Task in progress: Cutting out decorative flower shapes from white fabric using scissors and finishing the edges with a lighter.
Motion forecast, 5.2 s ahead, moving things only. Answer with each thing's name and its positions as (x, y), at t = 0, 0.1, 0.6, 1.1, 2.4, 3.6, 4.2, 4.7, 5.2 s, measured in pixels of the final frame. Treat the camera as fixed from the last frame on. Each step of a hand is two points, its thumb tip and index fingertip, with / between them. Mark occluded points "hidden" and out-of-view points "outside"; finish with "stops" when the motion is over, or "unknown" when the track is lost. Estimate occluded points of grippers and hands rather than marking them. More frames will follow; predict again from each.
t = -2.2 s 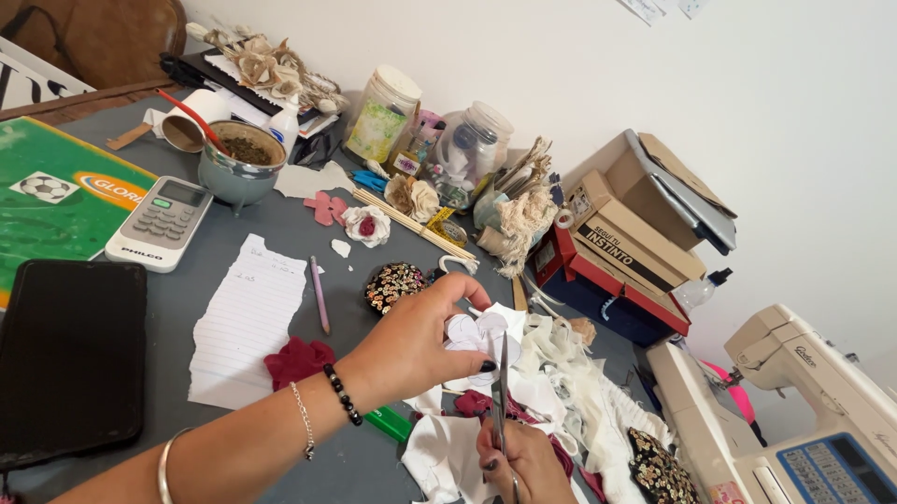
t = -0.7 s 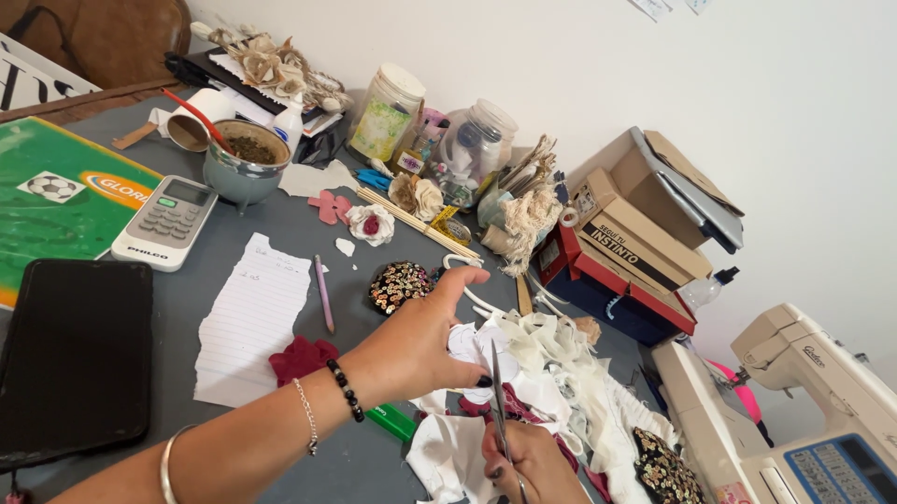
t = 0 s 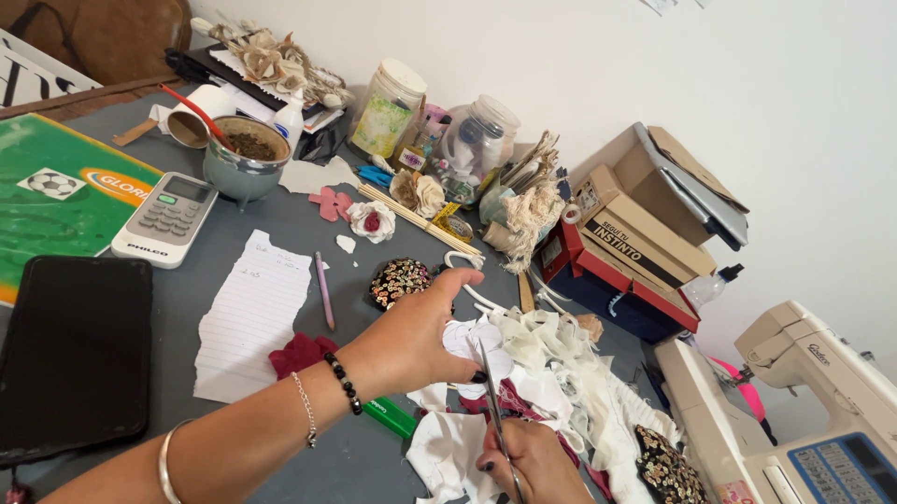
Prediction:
metal scissors: (495, 410) (496, 407) (515, 411) (502, 404) (500, 399) (568, 415) (585, 402) (577, 393) (498, 389)
white paper flower template: (474, 343) (474, 342) (483, 381) (490, 394) (480, 383) (494, 413) (495, 370) (490, 353) (477, 332)
left hand: (480, 373)/(480, 280) (486, 372)/(484, 284) (509, 362)/(500, 350) (512, 366)/(509, 370) (497, 357)/(494, 366) (506, 437)/(505, 382) (517, 404)/(512, 377) (503, 378)/(500, 379) (497, 349)/(475, 363)
right hand: (483, 448)/(493, 464) (489, 451)/(494, 462) (513, 443)/(511, 462) (492, 441)/(496, 452) (486, 439)/(488, 455) (511, 424)/(518, 422) (517, 408)/(526, 403) (546, 412)/(504, 416) (477, 430)/(467, 450)

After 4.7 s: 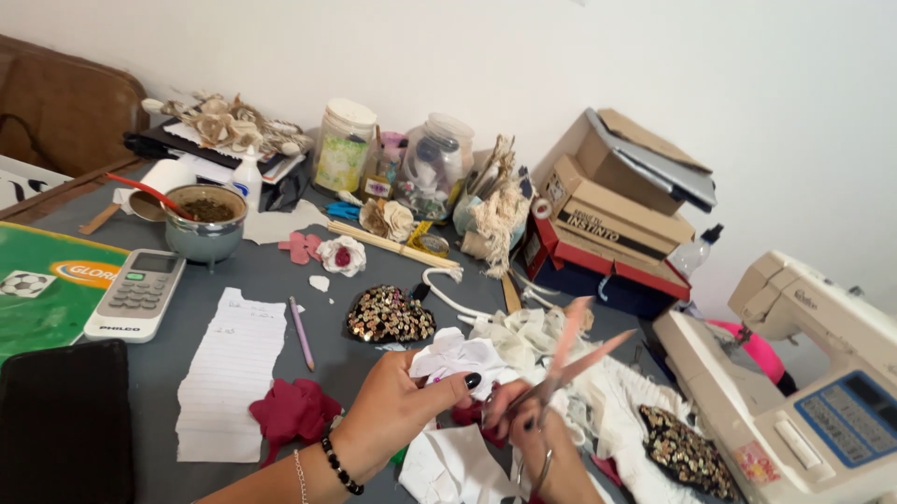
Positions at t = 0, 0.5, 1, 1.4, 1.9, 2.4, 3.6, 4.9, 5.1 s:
metal scissors: (551, 384) (474, 394) (477, 387) (483, 390) (487, 394) (488, 394) (484, 407) (488, 396) (486, 399)
white paper flower template: (455, 361) (439, 343) (437, 338) (435, 333) (437, 329) (441, 329) (438, 350) (445, 353) (462, 374)
left hand: (471, 382)/(470, 384) (460, 356)/(442, 373) (455, 355)/(452, 363) (459, 356)/(431, 365) (459, 357)/(447, 349) (455, 348)/(456, 343) (435, 376)/(411, 377) (470, 380)/(471, 364) (470, 359)/(466, 358)
right hand: (520, 407)/(488, 419) (455, 437)/(457, 458) (461, 428)/(469, 449) (467, 432)/(474, 450) (472, 435)/(485, 456) (472, 435)/(482, 460) (473, 449)/(491, 463) (474, 439)/(487, 452) (469, 451)/(491, 454)

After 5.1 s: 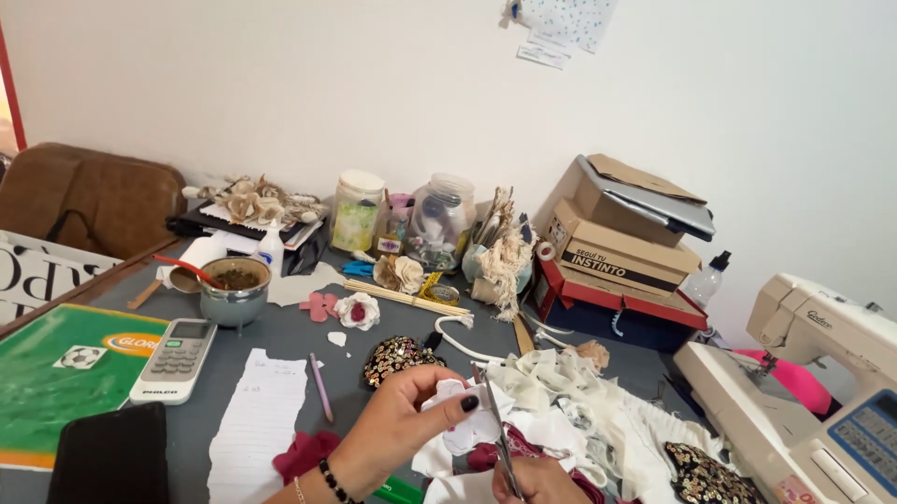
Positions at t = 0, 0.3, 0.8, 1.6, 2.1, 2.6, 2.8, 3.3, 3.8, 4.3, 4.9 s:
metal scissors: (502, 444) (504, 446) (494, 432) (492, 426) (497, 428) (493, 422) (493, 423) (503, 437) (506, 435) (505, 438) (500, 440)
white paper flower template: (469, 417) (470, 431) (482, 435) (476, 432) (478, 432) (480, 434) (480, 434) (472, 432) (463, 429) (454, 441) (446, 442)
left hand: (475, 401)/(473, 401) (478, 410)/(476, 408) (476, 411)/(475, 414) (471, 402)/(475, 402) (473, 402)/(475, 406) (474, 406)/(471, 414) (474, 405)/(476, 411) (477, 404)/(478, 413) (473, 405)/(471, 400) (468, 413)/(470, 420) (463, 415)/(459, 423)
right hand: (488, 499)/(511, 501) (487, 501)/outside (492, 488)/(487, 499) (482, 483)/outside (491, 491)/(492, 499) (486, 488)/(487, 500) (486, 486)/(488, 501) (488, 488)/outside (491, 485)/outside (496, 498)/outside (492, 493)/outside

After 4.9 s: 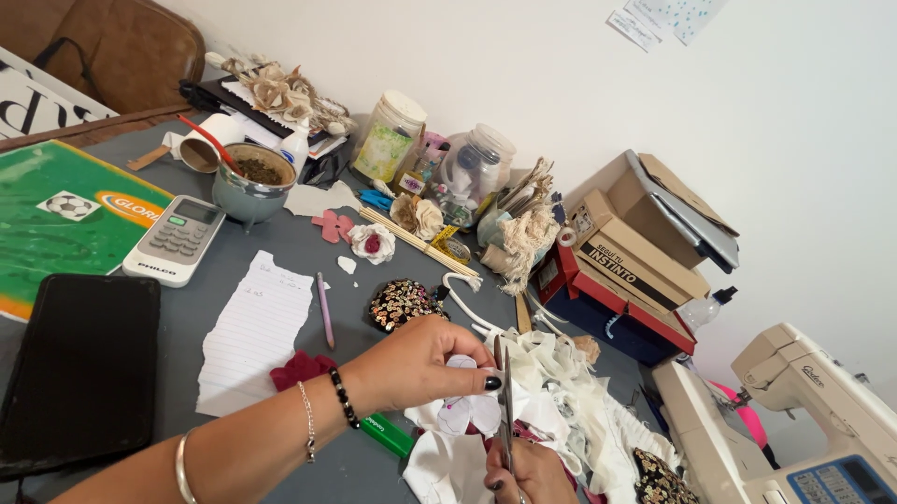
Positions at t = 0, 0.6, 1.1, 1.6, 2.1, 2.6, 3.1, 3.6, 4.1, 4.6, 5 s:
metal scissors: (506, 410) (503, 412) (503, 405) (503, 406) (511, 431) hidden hidden hidden (490, 411) stops
white paper flower template: (469, 402) (451, 405) (447, 412) (444, 411) (502, 413) (566, 427) (602, 401) (604, 402) (501, 465) (373, 441) (321, 443)
white fabric flower: hidden hidden hidden hidden hidden hidden hidden hidden hidden (315, 472) (253, 470)
small pink-headed pin: hidden hidden hidden hidden (459, 422) (489, 438) (498, 427) hidden hidden hidden hidden
left hand: (497, 380)/(485, 387) (483, 382)/(480, 383) (488, 392)/(486, 390) (485, 391)/(477, 390) (488, 376)/(486, 380) (501, 393)/(506, 394) (489, 412)/(493, 421) (496, 404)/(513, 394) (362, 491)/(388, 454) outside/(341, 463) (237, 489)/(271, 446)
right hand: (491, 459)/(502, 481) (493, 469)/(510, 486) (493, 460)/(514, 471) (501, 460)/(517, 479) (528, 461)/(523, 430) (505, 426)/(502, 416) (528, 422)/(532, 406) (512, 426)/(518, 425) outside/(422, 500) (384, 487)/(382, 471) (375, 457)/(358, 438)

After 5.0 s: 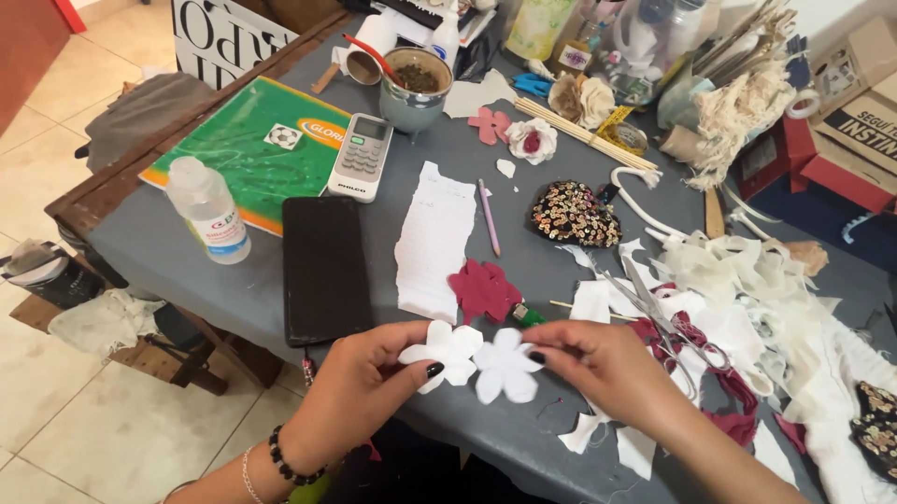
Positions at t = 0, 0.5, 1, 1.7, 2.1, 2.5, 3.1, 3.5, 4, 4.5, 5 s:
white fabric flower: (443, 354) (486, 363) (492, 364) (510, 381) (513, 398) (519, 398) (531, 404) (533, 404) (532, 406) (546, 410) (548, 410)
left hand: (433, 367)/(454, 338) (480, 380)/(484, 326) (469, 367)/(487, 349) (483, 374)/(498, 334) (507, 405)/(510, 314) (513, 402)/(523, 344) (510, 397)/(523, 337) (511, 399)/(523, 339) (504, 408)/(527, 346) (511, 386)/(503, 377) (518, 419)/(514, 430)
right hand: (541, 354)/(525, 335) (516, 353)/(526, 321) (603, 373)/(582, 399) (549, 389)/(548, 385) (552, 410)/(560, 402) (543, 403)/(530, 391) (558, 393)/(551, 391) (555, 409)/(541, 369) (552, 414)/(562, 412) (551, 418)/(569, 415) (551, 442)/(576, 438)

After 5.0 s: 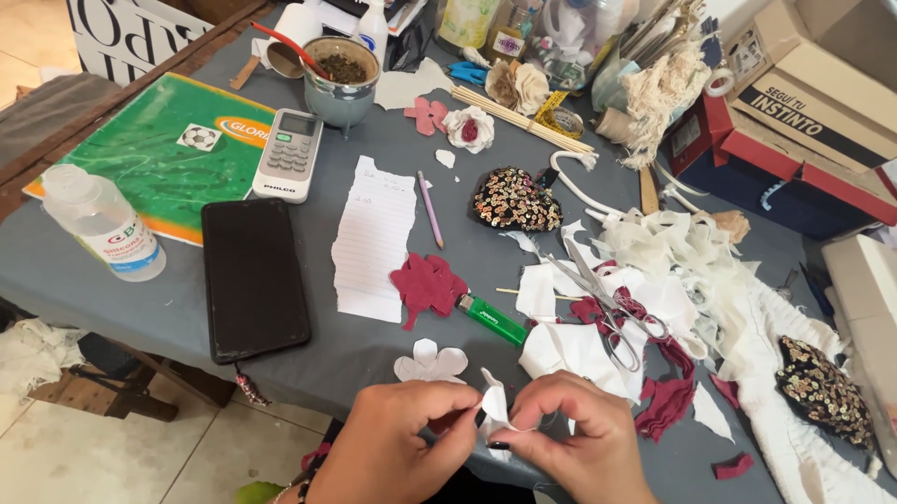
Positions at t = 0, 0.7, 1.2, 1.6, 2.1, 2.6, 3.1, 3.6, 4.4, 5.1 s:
white fabric flower: (489, 405) (454, 398) (426, 301) (447, 289) (478, 288) (478, 288) (478, 288) hidden hidden hidden
white fabric flower: (499, 424) (551, 386) (588, 403) (586, 411) (540, 446) (520, 444) (441, 280) (470, 290) stops
white fabric remnant: (572, 354) (572, 354) (572, 354) (572, 354) (572, 354) (572, 354) (572, 354) (572, 354) (703, 368) (598, 438)
left hand: (464, 416)/(460, 427) (421, 392)/(448, 393) (400, 289)/(430, 270) (403, 327)/(443, 315) (534, 490)/(556, 423) (501, 455)/(510, 457) (458, 331)/(455, 297) (504, 344)/(507, 328) (629, 364)/(631, 353) (542, 450)/(555, 435)
right hand: (497, 435)/(522, 428) (577, 396)/(598, 375) (611, 417)/(637, 397) (605, 422)/(627, 405) (550, 458)/(553, 438) (601, 467)/(616, 450) (640, 446)/(649, 442) (673, 442)/(667, 426) (833, 337)/(811, 319) outside

